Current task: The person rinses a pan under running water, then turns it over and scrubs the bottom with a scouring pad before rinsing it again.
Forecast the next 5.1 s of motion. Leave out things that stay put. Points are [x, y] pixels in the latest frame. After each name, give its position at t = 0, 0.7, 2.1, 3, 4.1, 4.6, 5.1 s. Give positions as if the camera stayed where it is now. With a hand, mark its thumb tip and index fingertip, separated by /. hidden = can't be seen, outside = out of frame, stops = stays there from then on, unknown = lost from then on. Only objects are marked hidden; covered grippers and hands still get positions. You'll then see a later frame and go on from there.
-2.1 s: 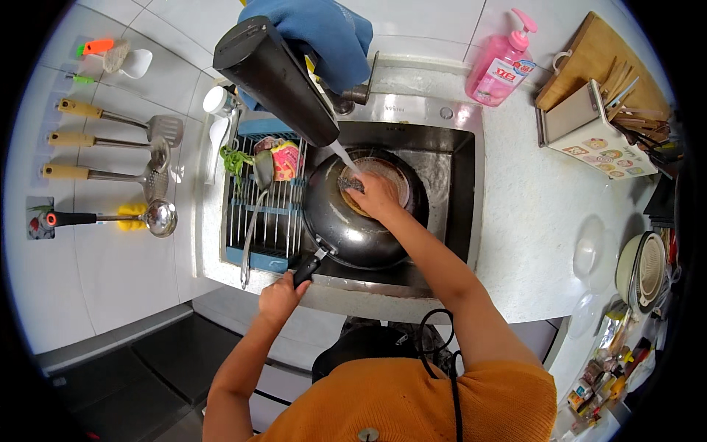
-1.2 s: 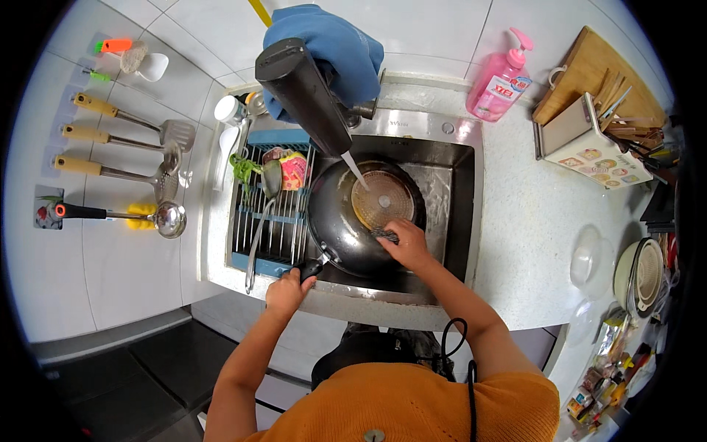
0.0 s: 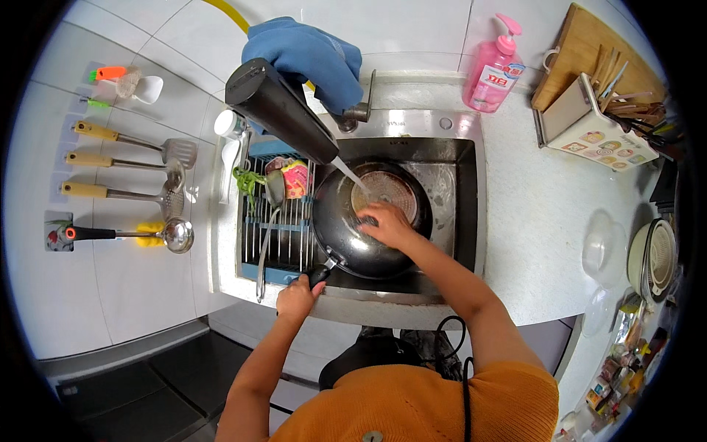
steel wool scouring pad: [367, 221] [387, 183] [367, 164] [369, 162] [409, 228] [409, 187] [382, 225]
right hand: [363, 226]/[363, 214] [383, 185]/[389, 177] [365, 170]/[370, 157] [371, 167]/[375, 155] [405, 228]/[412, 221] [407, 192]/[416, 179] [385, 228]/[387, 215]

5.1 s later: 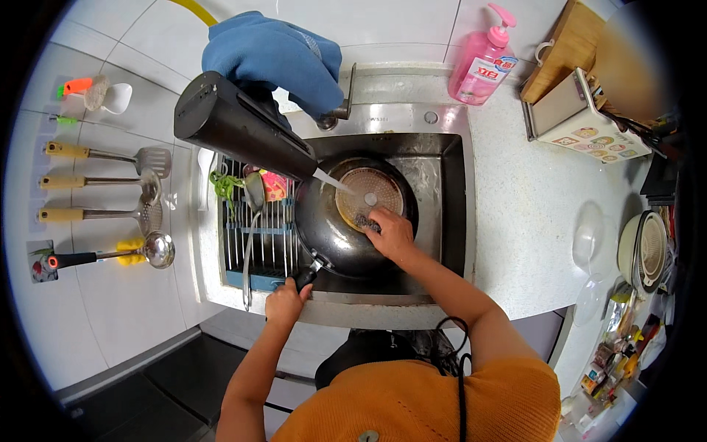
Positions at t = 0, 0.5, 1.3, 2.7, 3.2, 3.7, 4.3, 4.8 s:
steel wool scouring pad: [367, 223] [404, 205] [387, 217] [393, 221] [398, 219] [388, 224] [371, 216] [359, 203]
right hand: [369, 226]/[371, 213] [396, 212]/[401, 202] [387, 222]/[392, 208] [398, 227]/[392, 216] [403, 225]/[396, 214] [392, 230]/[385, 217] [369, 225]/[372, 209] [358, 212]/[358, 195]

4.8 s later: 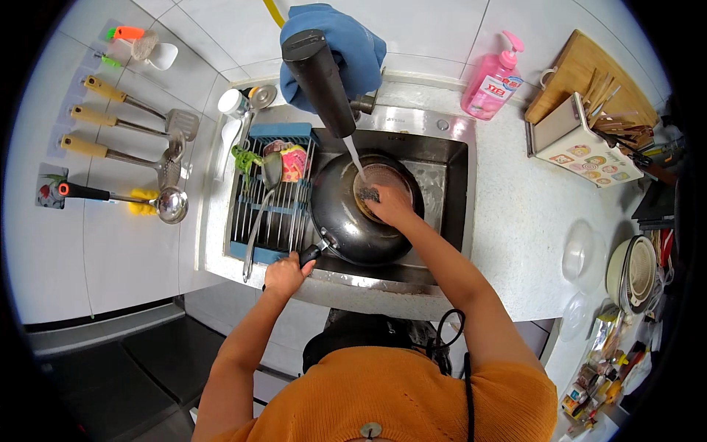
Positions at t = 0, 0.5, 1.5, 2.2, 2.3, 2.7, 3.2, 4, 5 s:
steel wool scouring pad: [369, 194] [366, 209] [345, 181] [347, 184] [357, 201] [348, 183] [352, 195] [349, 194] [342, 180]
right hand: [368, 202]/[369, 187] [365, 217]/[368, 201] [345, 189]/[348, 180] [347, 191]/[351, 182] [355, 207]/[358, 198] [349, 191]/[349, 180] [351, 201]/[349, 189] [353, 201]/[355, 190] [347, 191]/[344, 183]

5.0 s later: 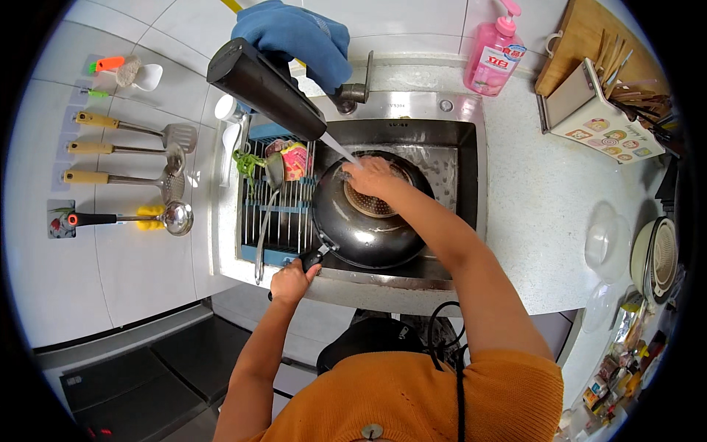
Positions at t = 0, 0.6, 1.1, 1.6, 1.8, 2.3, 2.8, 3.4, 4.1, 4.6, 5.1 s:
steel wool scouring pad: [346, 175] [348, 199] [348, 197] [377, 221] [362, 203] [391, 157] [373, 167] [373, 158] [369, 211] [412, 207] [393, 220]
right hand: [351, 185]/[348, 178] [351, 201]/[347, 196] [353, 199]/[347, 191] [380, 225]/[374, 217] [367, 206]/[364, 197] [389, 162]/[390, 152] [370, 169]/[368, 162] [369, 168]/[365, 157] [379, 217]/[376, 204] [410, 215]/[413, 206] [398, 224]/[400, 210]

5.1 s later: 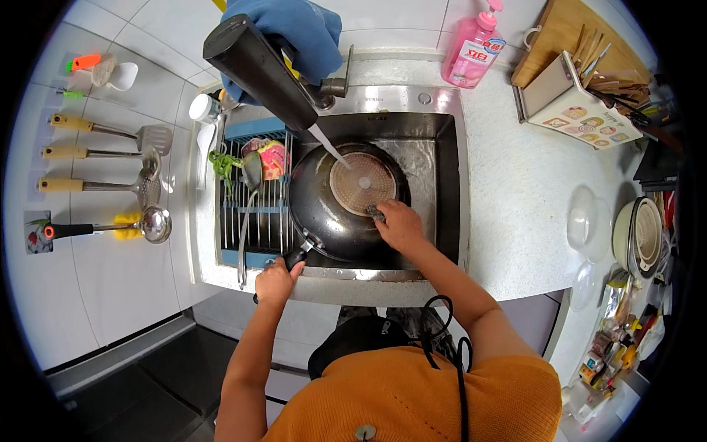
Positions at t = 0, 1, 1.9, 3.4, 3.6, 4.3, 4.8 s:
steel wool scouring pad: [376, 213] [388, 166] [398, 178] [395, 184] [395, 179] [389, 173] [393, 178]
left hand: [302, 263]/[280, 270] [307, 276]/[288, 280] [363, 226]/[357, 201] [347, 224]/[336, 198] [347, 223]/[336, 198] [344, 223]/[333, 196] [340, 221]/[329, 195]
right hand: [381, 217]/[382, 203] [385, 173]/[390, 161] [392, 184]/[397, 175] [388, 184]/[392, 177] [390, 183]/[395, 177] [384, 177]/[388, 168] [385, 180]/[390, 172]

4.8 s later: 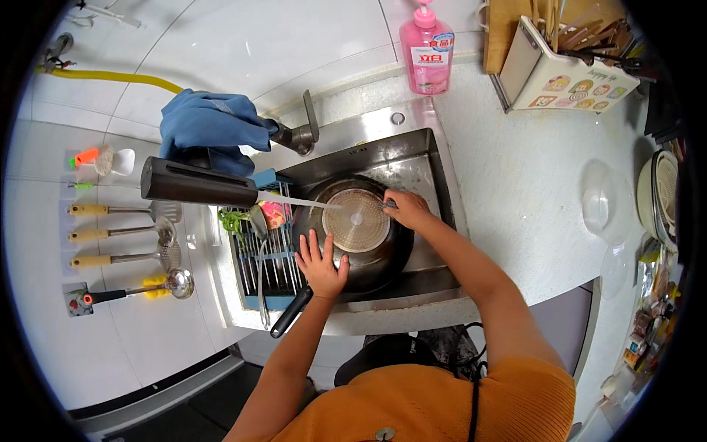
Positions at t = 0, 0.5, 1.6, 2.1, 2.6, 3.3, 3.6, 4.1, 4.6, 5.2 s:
steel wool scouring pad: [390, 204] [369, 193] [386, 195] [389, 195] [379, 217] [360, 183] [354, 188] [344, 190] [341, 191] [362, 189]
right hand: [383, 208]/[387, 198] [366, 201]/[369, 191] [382, 203]/[385, 190] [384, 203]/[390, 193] [376, 223]/[383, 210] [350, 188]/[353, 181] [352, 195]/[351, 187] [342, 200]/[337, 192] [345, 198]/[334, 191] [358, 198]/[355, 186]

